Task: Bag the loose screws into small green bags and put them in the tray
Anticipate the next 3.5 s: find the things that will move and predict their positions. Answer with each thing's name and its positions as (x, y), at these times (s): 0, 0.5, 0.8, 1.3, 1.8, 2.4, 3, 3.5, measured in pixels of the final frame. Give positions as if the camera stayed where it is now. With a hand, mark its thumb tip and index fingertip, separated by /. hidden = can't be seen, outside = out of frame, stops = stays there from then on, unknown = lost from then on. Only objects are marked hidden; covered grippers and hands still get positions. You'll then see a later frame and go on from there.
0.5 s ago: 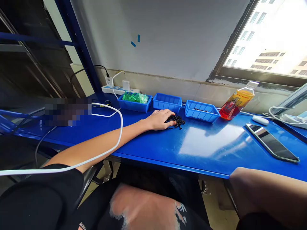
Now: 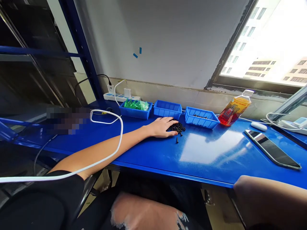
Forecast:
blue plastic tray: (201, 118) (201, 118) (199, 117) (204, 115) (207, 115) (200, 115) (190, 115) (186, 113)
pile of black screws: (176, 128) (175, 127) (175, 128) (170, 130) (157, 125) stops
pile of metallic screws: hidden (199, 115) (199, 115) (204, 115) (203, 118) (194, 122) (185, 122) (181, 123)
left hand: (177, 133)/(178, 122) (180, 130)/(180, 122) (178, 130)/(177, 125) (184, 140)/(186, 128) (179, 139)/(184, 130) (180, 139)/(183, 136) (180, 139)/(182, 134) (179, 138)/(180, 134)

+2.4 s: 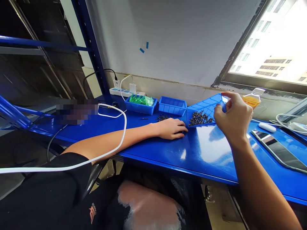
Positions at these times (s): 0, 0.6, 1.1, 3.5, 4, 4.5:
blue plastic tray: (206, 112) (197, 112) (192, 109) (202, 115) stops
pile of metallic screws: (200, 119) (191, 118) (188, 119) (178, 131) stops
left hand: (184, 136)/(187, 133) (184, 136)/(187, 132) (183, 135)/(184, 131) (164, 117)/(164, 114) unknown
right hand: (218, 106)/(218, 96) (208, 109)/(205, 98) (200, 111)/(195, 101) (213, 114)/(213, 113) stops

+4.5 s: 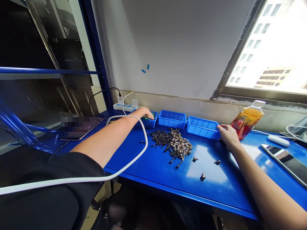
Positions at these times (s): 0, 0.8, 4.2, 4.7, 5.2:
bunch of small green bags: hidden (156, 101) (167, 134) stops
bunch of pale green bags: hidden hidden hidden (145, 110) (164, 122)

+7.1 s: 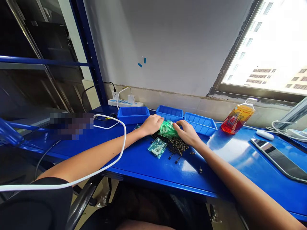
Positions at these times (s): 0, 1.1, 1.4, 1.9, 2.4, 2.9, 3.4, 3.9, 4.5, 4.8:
blue plastic tray: (170, 114) (170, 114) (170, 114) (170, 114) (169, 117) (170, 120) stops
blue plastic tray: (133, 115) (133, 115) (133, 115) (141, 109) (141, 113) (140, 116) (139, 116) (143, 116) (135, 114) (135, 114)
bunch of small green bags: (167, 130) (165, 138) stops
bunch of pale green bags: (166, 127) (161, 133) (161, 139) stops
small green zip bag: hidden hidden hidden hidden hidden hidden hidden (136, 131) (138, 133) (158, 121)
left hand: (162, 118)/(162, 122) (162, 127)/(164, 123) (147, 115)/(147, 109) (157, 117)/(157, 108) (157, 119)/(159, 111) (155, 121)/(158, 113) (158, 118)/(159, 111) (140, 123)/(139, 124) (142, 131)/(142, 132) (154, 117)/(152, 118)
right hand: (172, 124)/(172, 126) (165, 133)/(165, 131) (178, 117)/(178, 113) (179, 121)/(182, 113) (182, 120)/(180, 116) (183, 125)/(181, 121) (182, 124)/(181, 120) (179, 126)/(179, 122) (179, 126)/(179, 122) (173, 119)/(171, 116)

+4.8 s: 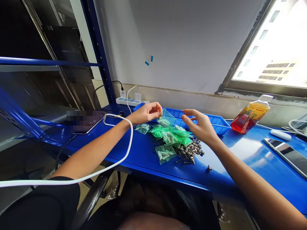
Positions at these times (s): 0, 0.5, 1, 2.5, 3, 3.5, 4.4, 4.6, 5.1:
small green zip bag: (166, 118) (194, 107) (186, 111) (121, 108) (121, 108) (121, 108) (123, 98) (128, 89) hidden
small green zip bag: hidden hidden hidden (170, 127) (161, 101) (171, 115) (190, 111) (190, 109) (184, 111)
left hand: (163, 114)/(160, 115) (157, 117)/(160, 112) (169, 116)/(170, 119) (166, 124)/(167, 126) (153, 100)/(154, 102) (168, 112)/(165, 113) (122, 99)/(122, 100) (123, 90)/(124, 90) (163, 105)/(166, 115)
right hand: (182, 116)/(179, 113) (198, 108)/(195, 109) (192, 112)/(187, 113) unknown

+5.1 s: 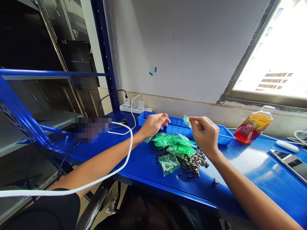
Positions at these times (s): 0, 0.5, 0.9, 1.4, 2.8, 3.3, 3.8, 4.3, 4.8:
small green zip bag: (188, 121) (176, 123) (179, 125) (176, 122) (171, 123) (171, 127) stops
left hand: (167, 114)/(170, 124) (173, 124)/(170, 130) (172, 128)/(175, 129) (174, 127)/(173, 126) (173, 125)/(175, 118) (175, 121)/(168, 124) (176, 133)/(175, 129) (175, 131)/(175, 128) (173, 129)/(174, 126)
right hand: (191, 119)/(188, 121) (174, 132)/(171, 132) (183, 119)/(182, 135) (177, 130)/(174, 132) (177, 129)/(174, 133) (178, 128)/(176, 132) (179, 129)/(178, 132) (182, 126)/(180, 126) (181, 124)/(178, 126)

